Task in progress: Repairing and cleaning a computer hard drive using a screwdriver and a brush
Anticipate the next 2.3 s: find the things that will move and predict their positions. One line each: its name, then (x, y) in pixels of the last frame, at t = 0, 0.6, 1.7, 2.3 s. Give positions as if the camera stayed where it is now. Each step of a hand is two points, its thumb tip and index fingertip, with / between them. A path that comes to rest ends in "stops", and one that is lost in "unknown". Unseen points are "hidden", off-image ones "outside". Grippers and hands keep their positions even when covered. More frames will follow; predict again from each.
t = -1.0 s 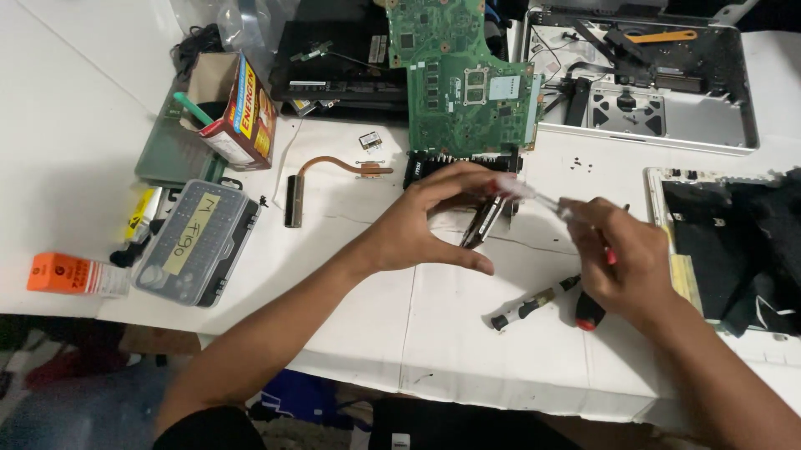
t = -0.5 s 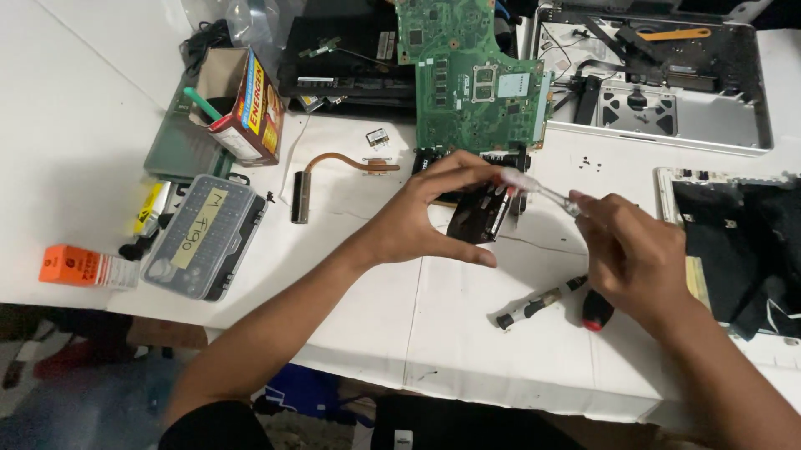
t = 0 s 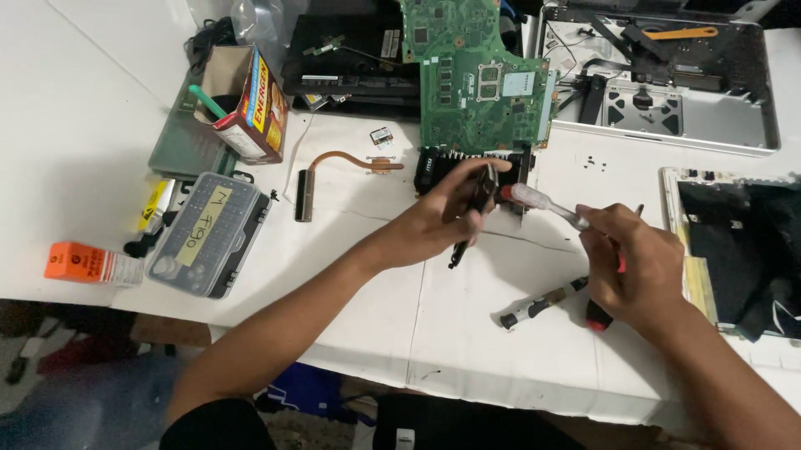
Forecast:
black hard drive: (477, 210) (473, 209) (494, 177) (483, 183)
clear and red toothbrush: (563, 214) (536, 231) (554, 193) (541, 206)
left hand: (485, 223)/(506, 171) (473, 183)/(499, 163) (456, 154)/(482, 135) (471, 174)/(480, 140)
right hand: (595, 225)/(590, 212) (574, 236)/(548, 224) (584, 208)/(560, 197) (577, 219)/(559, 202)

